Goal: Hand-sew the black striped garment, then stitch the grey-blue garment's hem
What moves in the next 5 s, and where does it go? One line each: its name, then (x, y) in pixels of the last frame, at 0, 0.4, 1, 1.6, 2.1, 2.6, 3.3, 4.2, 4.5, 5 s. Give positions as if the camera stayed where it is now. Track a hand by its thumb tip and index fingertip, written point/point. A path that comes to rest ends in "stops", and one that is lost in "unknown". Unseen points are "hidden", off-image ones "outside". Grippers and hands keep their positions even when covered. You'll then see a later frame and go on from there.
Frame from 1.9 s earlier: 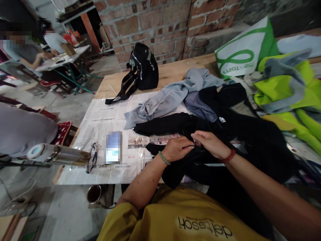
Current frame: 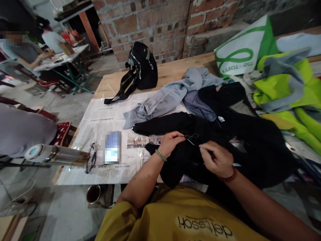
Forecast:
sewing needle with thread: (191, 142) (191, 143) (190, 142) (185, 137) (189, 136) (189, 138) (191, 136) (222, 111) (254, 93) (204, 124)
right hand: (202, 148)/(198, 146) (200, 141)/(196, 140) (195, 144)/(193, 139) (188, 139)/(185, 139) (192, 136)/(191, 137) (191, 139)/(190, 139) (192, 137)/(191, 137) (222, 109)/(220, 110) (254, 91)/(256, 91) (206, 122)/(204, 122)

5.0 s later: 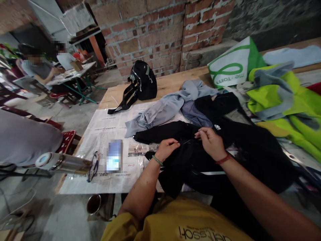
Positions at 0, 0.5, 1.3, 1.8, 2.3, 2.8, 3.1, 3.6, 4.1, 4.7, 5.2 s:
sewing needle with thread: (200, 132) (208, 129) (216, 127) (185, 145) (185, 146) (186, 147) (189, 149) (187, 146) (184, 142) (183, 141) (187, 140)
left hand: (180, 144)/(179, 146) (170, 146)/(177, 144) (182, 145)/(182, 145) (181, 144)/(181, 143) (181, 144)/(182, 143) (185, 147)/(187, 147) (188, 150)/(190, 151) (185, 148)/(187, 146) (183, 145)/(185, 145) stops
right hand: (201, 131)/(199, 130) (210, 130)/(207, 129) (212, 133)/(209, 130) (190, 151)/(185, 149) (189, 151)/(184, 150) (189, 151)/(186, 150) (191, 151)/(187, 151) (190, 150)/(186, 148) (188, 152)/(187, 154) (192, 154)/(188, 149) (187, 136)/(187, 143)

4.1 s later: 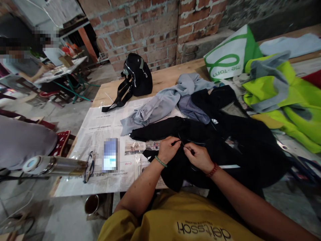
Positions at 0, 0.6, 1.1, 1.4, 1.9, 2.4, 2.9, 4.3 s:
sewing needle with thread: (181, 139) (180, 138) (183, 136) (182, 137) (185, 133) (192, 125) (212, 105) (176, 137)
left hand: (180, 141)/(182, 141) (180, 142)/(183, 141) (178, 142)/(183, 140) (179, 142)/(182, 140) (181, 142)/(182, 143) (180, 143)/(181, 146) (179, 142)/(180, 143) (173, 140)/(175, 139)
right hand: (185, 148)/(184, 150) (189, 150)/(184, 146) (183, 133)/(184, 139) (181, 136)/(183, 138) (183, 132)/(186, 133) (189, 123)/(193, 123) (206, 107)/(210, 107) (182, 137)/(175, 139)

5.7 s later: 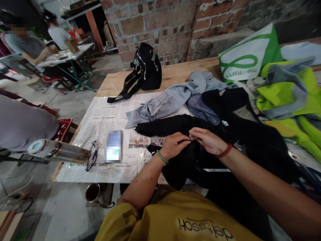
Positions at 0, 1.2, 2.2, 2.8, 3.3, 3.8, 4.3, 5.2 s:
black striped garment: (224, 154) (224, 152) (226, 148) (225, 147) (227, 148) (226, 148) stops
sewing needle with thread: (191, 137) (187, 135) (194, 135) (186, 136) (191, 135) (191, 134) (197, 132) (268, 114)
left hand: (191, 142)/(192, 141) (186, 137)/(188, 138) (186, 135)/(183, 136) (188, 136)/(185, 136) (191, 137)/(187, 138) (192, 140)/(188, 142) (192, 139)/(188, 141) (180, 137)/(179, 130)
right hand: (189, 132)/(192, 136) (189, 134)/(189, 140) (196, 138)/(193, 134) (188, 138)/(185, 137) (193, 136)/(192, 136) (193, 134)/(192, 134) (200, 130)/(200, 131) (268, 114)/(267, 113)

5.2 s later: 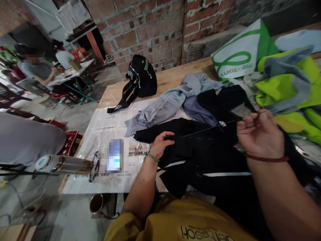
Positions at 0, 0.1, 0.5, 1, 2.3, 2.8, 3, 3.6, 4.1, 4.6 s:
sewing needle with thread: (258, 113) (265, 112) (206, 128) (175, 142) (180, 139) (181, 136) (181, 135) (183, 136) (182, 138) (187, 134)
left hand: (175, 143)/(174, 135) (174, 142)/(173, 135) (172, 138)/(171, 135) (171, 138)/(171, 137) (180, 142)/(182, 140) (178, 141)/(182, 140) (178, 141)/(182, 140) (181, 142)/(186, 141) (178, 140)/(182, 138) (183, 141)/(183, 140)
right hand: (258, 113)/(257, 113) (266, 112)/(264, 112) (211, 131)/(207, 129) (179, 146)/(176, 148) (180, 142)/(181, 145) (181, 141)/(182, 139) (181, 141)/(182, 136) (186, 137)/(182, 138) (183, 140)/(181, 139) (186, 135)/(186, 136)

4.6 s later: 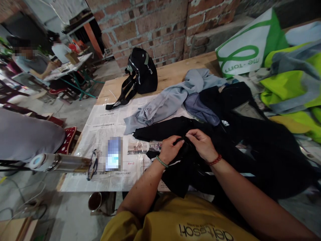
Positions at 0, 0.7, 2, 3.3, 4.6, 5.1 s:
sewing needle with thread: (188, 134) (202, 130) (186, 117) (183, 134) (186, 136) (184, 137)
left hand: (183, 141)/(184, 139) (185, 143)/(184, 143) (179, 139)/(177, 142) (182, 137)/(179, 137) (186, 142)/(189, 141) (184, 141)/(187, 140)
right hand: (187, 135)/(187, 135) (200, 126)/(202, 128) (190, 117)/(186, 115) (187, 136)/(181, 138) (182, 130)/(188, 138) (179, 132)/(187, 139)

